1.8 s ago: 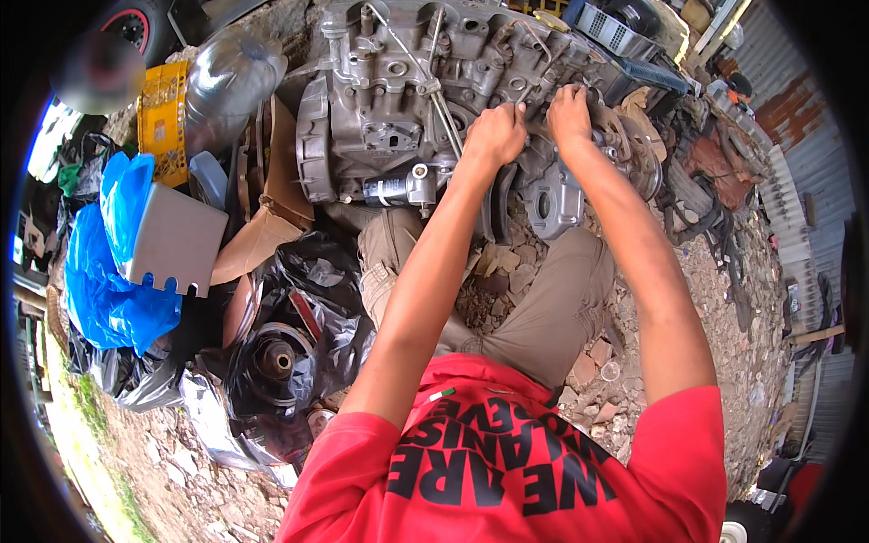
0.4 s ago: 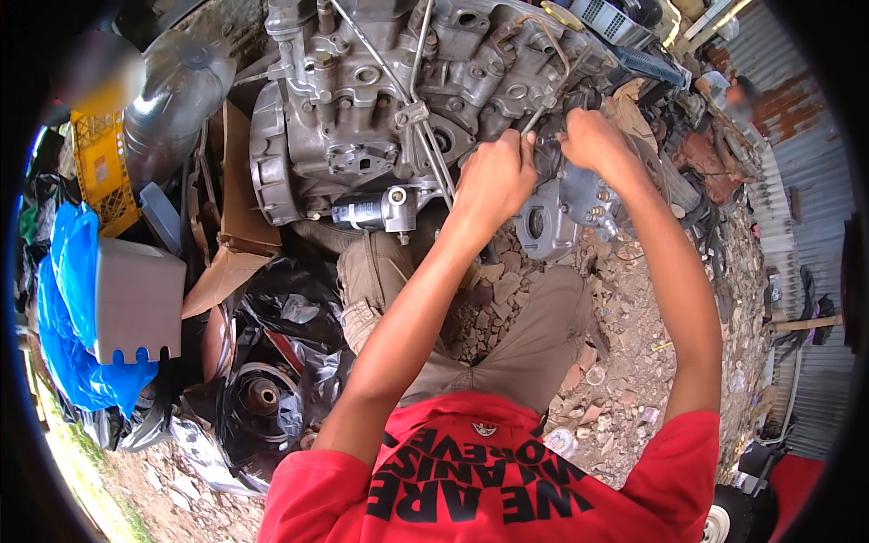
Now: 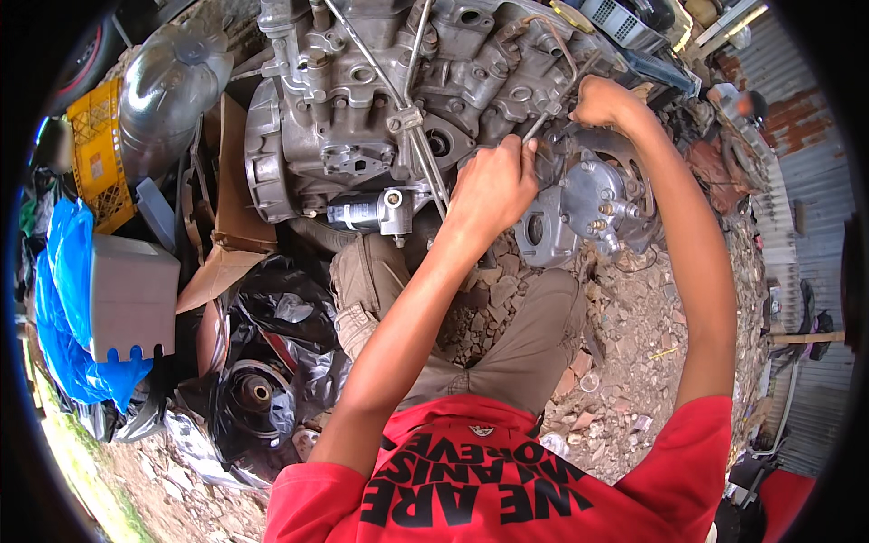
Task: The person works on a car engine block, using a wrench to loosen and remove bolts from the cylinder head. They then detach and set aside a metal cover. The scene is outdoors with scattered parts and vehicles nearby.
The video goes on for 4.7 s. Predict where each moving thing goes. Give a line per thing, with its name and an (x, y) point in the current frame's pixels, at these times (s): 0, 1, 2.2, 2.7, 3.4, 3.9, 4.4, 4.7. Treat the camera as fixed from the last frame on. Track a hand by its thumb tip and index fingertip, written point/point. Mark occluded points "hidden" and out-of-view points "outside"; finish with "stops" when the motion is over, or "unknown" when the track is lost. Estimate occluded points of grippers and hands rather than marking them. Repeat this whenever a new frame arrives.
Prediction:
small steel wrench: (565, 125) hidden (536, 157) (543, 143) hidden hidden hidden hidden
left hand: (531, 144)/(513, 164) (523, 137)/(504, 157) (532, 129)/(511, 139) (529, 146)/(507, 163) (529, 146)/(509, 165) (528, 145)/(508, 164) (519, 139)/(499, 155) (530, 133)/(508, 144)
right hand: (582, 115)/(589, 109) (549, 146)/(563, 112) (555, 158)/(566, 137) (565, 142)/(575, 132) (566, 111)/(575, 100) (576, 113)/(573, 104) (551, 144)/(553, 118) (569, 141)/(561, 111)

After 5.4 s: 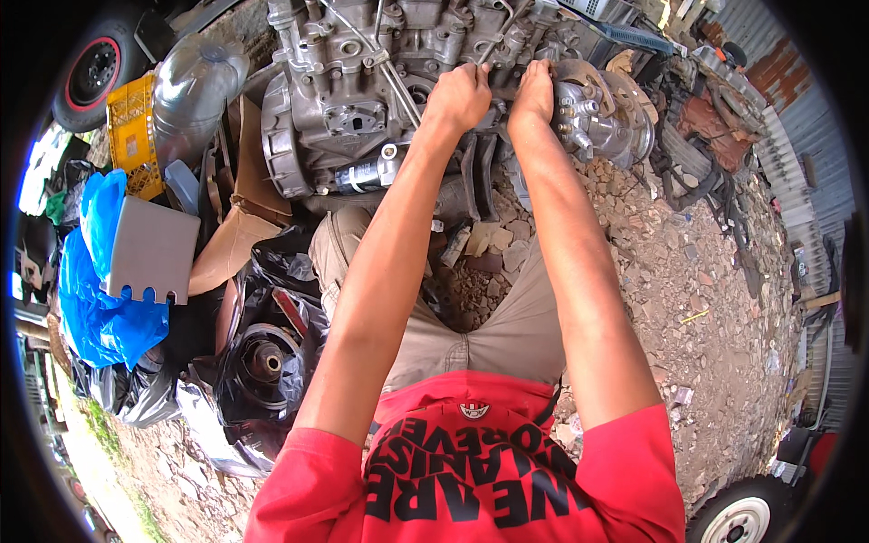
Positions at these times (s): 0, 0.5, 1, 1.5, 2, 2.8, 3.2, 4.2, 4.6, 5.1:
small steel wrench: hidden (512, 89) hidden hidden hidden hidden hidden hidden (530, 74) hidden
right hand: (531, 107)/(532, 82) (533, 82)/(528, 76) (535, 60)/(538, 59) (531, 58)/(535, 50) (530, 78)/(532, 70) (549, 93)/(532, 70) (529, 97)/(525, 74) (540, 66)/(531, 61) (544, 60)/(534, 51) (542, 65)/(535, 53)

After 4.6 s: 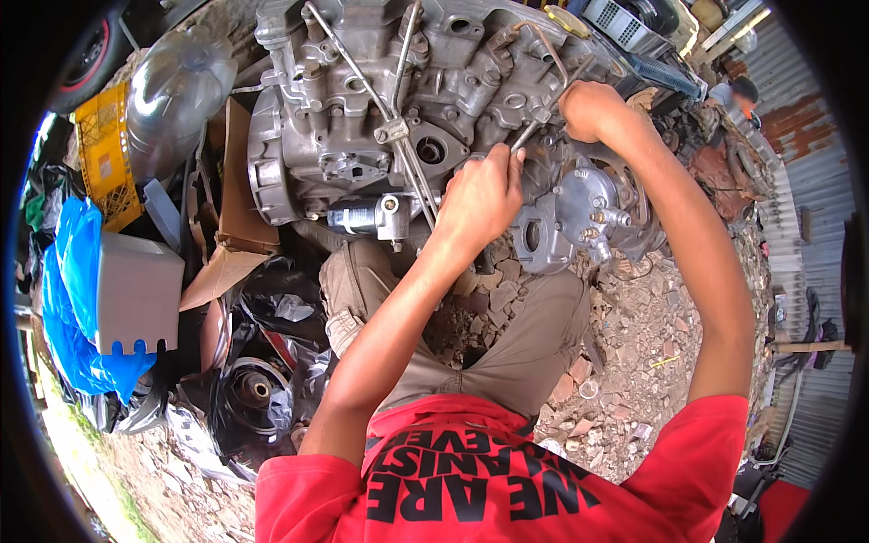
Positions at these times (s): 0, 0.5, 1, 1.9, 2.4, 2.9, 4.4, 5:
small steel wrench: (559, 133) hidden hidden (564, 131) (572, 119) (558, 134) (568, 123) (555, 119)
right hand: (580, 122)/(569, 106) (575, 125)/(569, 104) (567, 123)/(564, 111) (579, 127)/(588, 109) (584, 100)/(589, 107) (562, 111)/(574, 109) (568, 93)/(563, 100) (558, 76)/(552, 96)

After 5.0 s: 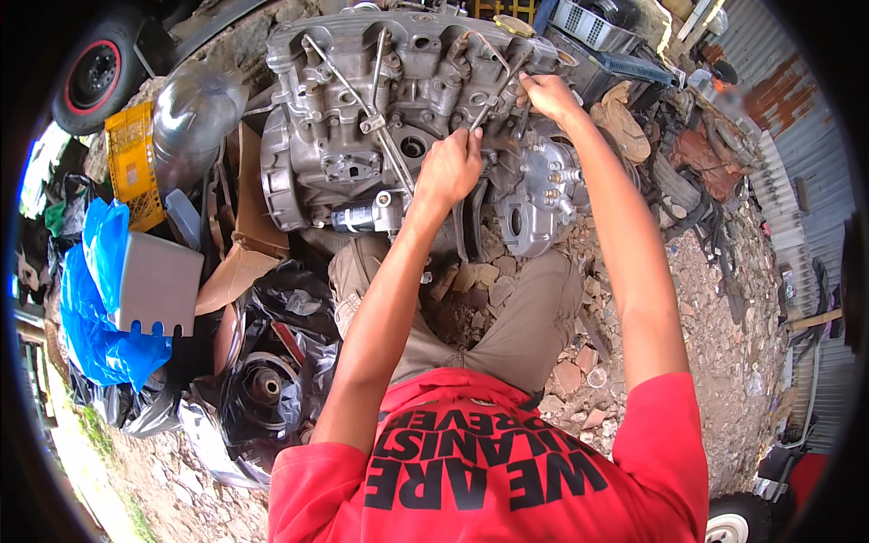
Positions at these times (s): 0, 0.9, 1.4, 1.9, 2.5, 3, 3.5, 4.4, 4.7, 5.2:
small steel wrench: (524, 114) (514, 104) (520, 118) (513, 128) (510, 149) (507, 152) (504, 155) (526, 124) (527, 128) hidden
right hand: (519, 75)/(519, 95) (512, 77)/(516, 88) (516, 85)/(523, 91) (526, 117)/(534, 115) (506, 162)/(523, 110) (516, 148)/(522, 117) (521, 142)/(530, 123) (533, 106)/(537, 102) stops

